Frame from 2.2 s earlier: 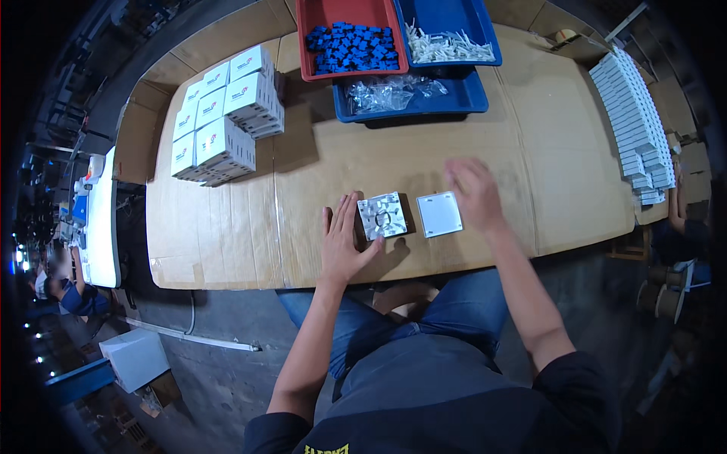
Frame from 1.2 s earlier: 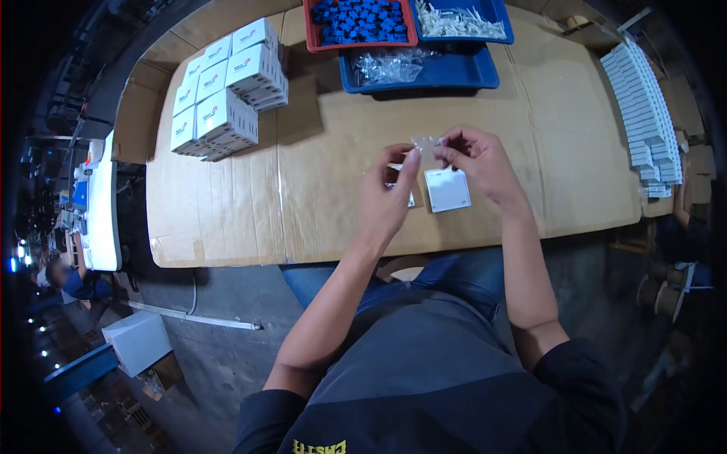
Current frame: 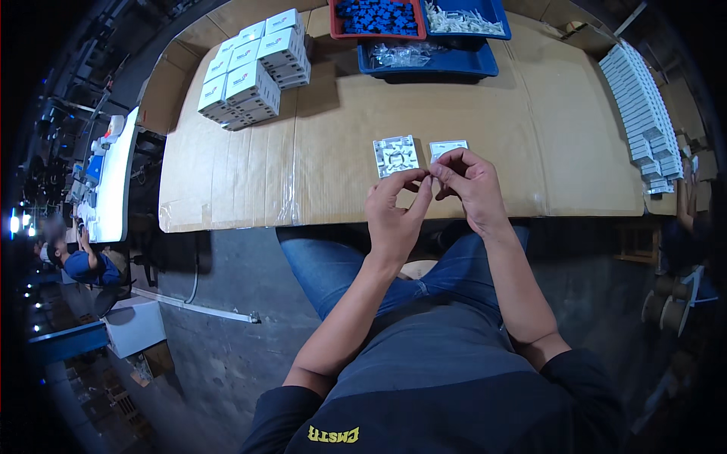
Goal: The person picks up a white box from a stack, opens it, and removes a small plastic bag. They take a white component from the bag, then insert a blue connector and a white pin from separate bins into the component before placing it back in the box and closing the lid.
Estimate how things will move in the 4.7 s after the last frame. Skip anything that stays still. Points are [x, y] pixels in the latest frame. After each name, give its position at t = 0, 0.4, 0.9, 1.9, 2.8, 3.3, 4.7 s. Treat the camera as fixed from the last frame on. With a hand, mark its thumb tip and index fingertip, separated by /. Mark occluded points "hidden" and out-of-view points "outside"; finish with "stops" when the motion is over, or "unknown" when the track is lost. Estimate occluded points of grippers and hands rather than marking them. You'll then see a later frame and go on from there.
small clear plastic bag: [433, 180] [427, 177] [403, 185] [415, 207] [416, 224] [424, 211] [404, 211]
left hand: [430, 184]/[424, 175] [425, 182]/[421, 173] [398, 187]/[391, 182] [401, 214]/[405, 190] [419, 234]/[417, 206] [412, 204]/[427, 212] [388, 204]/[419, 214]
right hand: [436, 166]/[436, 165] [434, 165]/[432, 167] [414, 180]/[417, 169] [431, 193]/[428, 185] [429, 229]/[424, 219] [426, 182]/[409, 176] [467, 20]/[467, 18]

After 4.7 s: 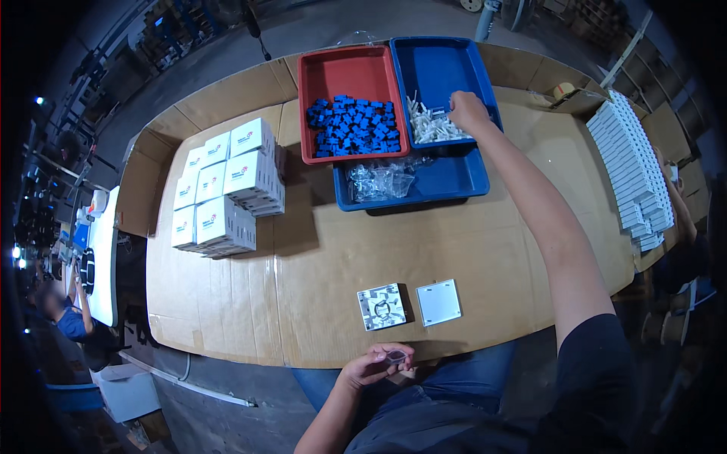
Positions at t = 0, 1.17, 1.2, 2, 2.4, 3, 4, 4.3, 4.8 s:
small clear plastic bag: [394, 358] [401, 370] [401, 374] [401, 388] [395, 351] [394, 349] [379, 342] [383, 386] [390, 391]
small metal screw: [448, 112] [404, 370] [404, 376] hidden hidden hidden hidden hidden hidden
white plastic wall plug: hidden hidden hidden hidden hidden [472, 116] [445, 282] [401, 382] [385, 401]
left hand: [378, 356]/[408, 356] [380, 360]/[414, 349] [380, 364]/[412, 353] [383, 375]/[408, 369] [380, 341]/[408, 336] [377, 342]/[405, 346] [338, 334]/[398, 316] [351, 385]/[400, 361] [364, 392]/[404, 372]
right hand: [455, 113]/[455, 109] [417, 369]/[414, 358] [414, 375]/[412, 363] [403, 393]/[397, 383] [422, 352]/[414, 339] [477, 121]/[473, 115] [460, 280]/[452, 264] [414, 387]/[407, 372] [395, 402]/[390, 392]

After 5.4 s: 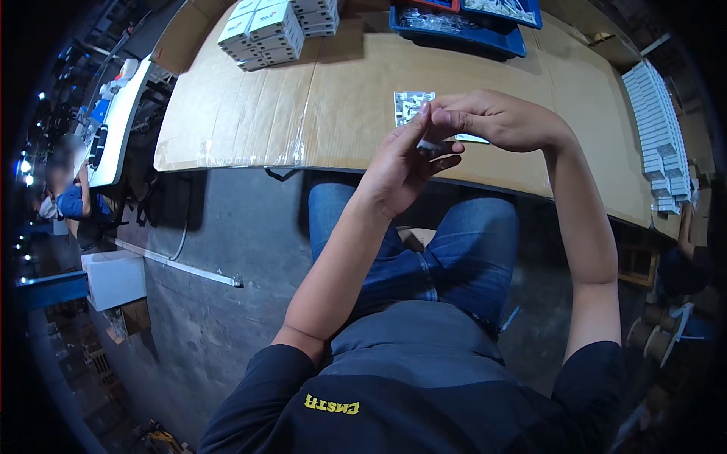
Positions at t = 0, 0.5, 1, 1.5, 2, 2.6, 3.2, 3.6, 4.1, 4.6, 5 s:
small clear plastic bag: [433, 132] [427, 137] [429, 156] [438, 154] [474, 88] [479, 119] [471, 118] [466, 127] [451, 135] [445, 129] [453, 136]
small metal screw: hidden hidden hidden [510, 10] [550, 4] [492, 93] hidden hidden hidden hidden hidden
left hand: [418, 109]/[443, 113] [410, 116]/[442, 130] [416, 134]/[438, 167] [429, 131]/[447, 168] [448, 54]/[492, 65] [450, 80]/[496, 98] [451, 79]/[482, 91] [454, 104]/[480, 124] [442, 115]/[466, 131] [434, 109]/[459, 123] [444, 118]/[467, 130]
right hand: [442, 124]/[426, 130] [466, 80]/[456, 79] [515, 12]/[513, 11] [511, 11]/[510, 9] [558, 8]/outside [507, 87]/[499, 75] [490, 102]/[471, 108] [480, 124]/[478, 138] [533, 20]/[530, 18] [529, 16]/[524, 14] [527, 17]/[526, 17]

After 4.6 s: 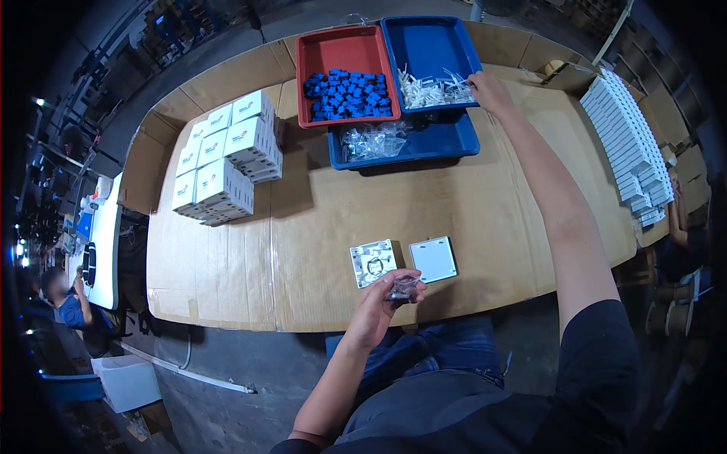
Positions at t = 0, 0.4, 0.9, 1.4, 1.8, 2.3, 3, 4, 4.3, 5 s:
small clear plastic bag: [402, 289] [411, 292] [398, 293] [385, 252] [391, 260] [399, 272] [396, 259] [385, 271] [382, 256] [397, 279]
white plastic wall plug: hidden hidden [473, 76] [429, 194] [396, 240] hidden hidden hidden hidden hidden
thin white cable tie: hidden hidden hidden hidden hidden hidden hidden [433, 57] [443, 137] [398, 273]
left hand: [387, 274]/[416, 274] [399, 279]/[425, 278] [383, 278]/[412, 275] [359, 236]/[396, 228] [365, 246]/[401, 239] [383, 248]/[411, 244] [376, 245]/[406, 241] [367, 260]/[396, 256] [360, 247]/[393, 237] [380, 265]/[406, 258]
right hand: [474, 85]/[469, 83] [472, 86]/[471, 86] [477, 75]/[477, 72] [435, 197]/[432, 188] [404, 240]/[402, 230] [406, 268]/[397, 264] [417, 196]/[405, 201] [440, 62]/[440, 61] [465, 145]/[457, 137] [416, 263]/[415, 254]

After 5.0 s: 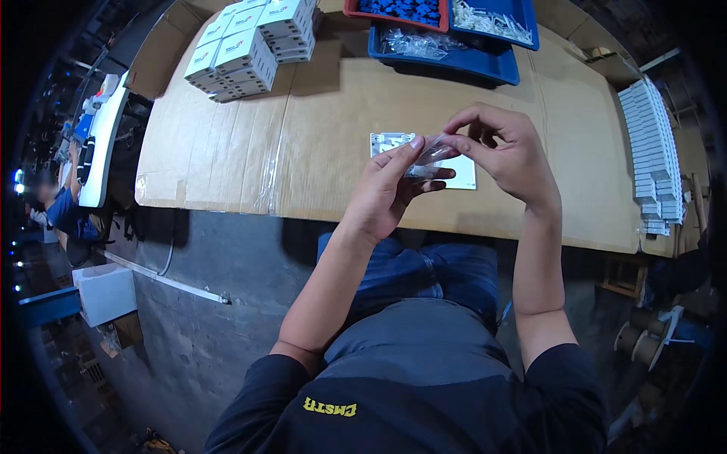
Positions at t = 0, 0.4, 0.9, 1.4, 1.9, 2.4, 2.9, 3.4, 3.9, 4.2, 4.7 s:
small clear plastic bag: [426, 160] [425, 162] [439, 149] [421, 138] [412, 117] [406, 106] [402, 105] [418, 122] [413, 135] [409, 140] [394, 137]
left hand: [414, 137]/[438, 143] [414, 142]/[436, 147] [439, 156]/[453, 153] [413, 132]/[412, 125] [397, 106]/[394, 95] [391, 98]/[388, 94] [384, 102]/[380, 94] [400, 115]/[398, 108] [401, 126]/[398, 117] [401, 131]/[397, 126] [375, 123]/[388, 126]
right hand: [454, 143]/[453, 134] [442, 161]/[442, 151] [449, 143]/[449, 142] [432, 134]/[430, 103] [433, 109]/[430, 101] [428, 96]/[425, 88] [426, 94]/[421, 89] [439, 111]/[435, 106] [427, 124]/[425, 121] [420, 131]/[416, 126] [413, 135]/[409, 129]

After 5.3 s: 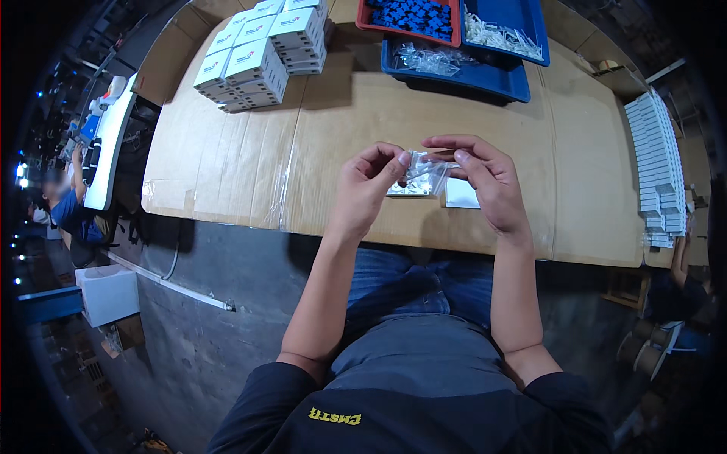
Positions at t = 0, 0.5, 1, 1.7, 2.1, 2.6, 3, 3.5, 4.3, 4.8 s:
small clear plastic bag: [426, 170] [427, 165] [419, 168] [420, 165] [424, 167] [422, 166] [418, 164] [419, 171] [411, 170] [409, 174]
left hand: [403, 155]/[407, 158] [414, 157]/[410, 152] [415, 174]/[410, 162] [413, 175]/[409, 157] [415, 180]/[415, 165] [416, 178]/[416, 171] [416, 174]/[415, 163] [421, 180]/[419, 160] [401, 184]/[399, 167] [396, 183]/[398, 167]
right hand: [449, 166]/[437, 145] [434, 177]/[430, 141] [431, 183]/[428, 148] [424, 178]/[421, 146] [429, 174]/[427, 147] [429, 173]/[427, 151] [427, 173]/[425, 148] [436, 176]/[432, 142] [424, 179]/[417, 161] [423, 179]/[419, 164]

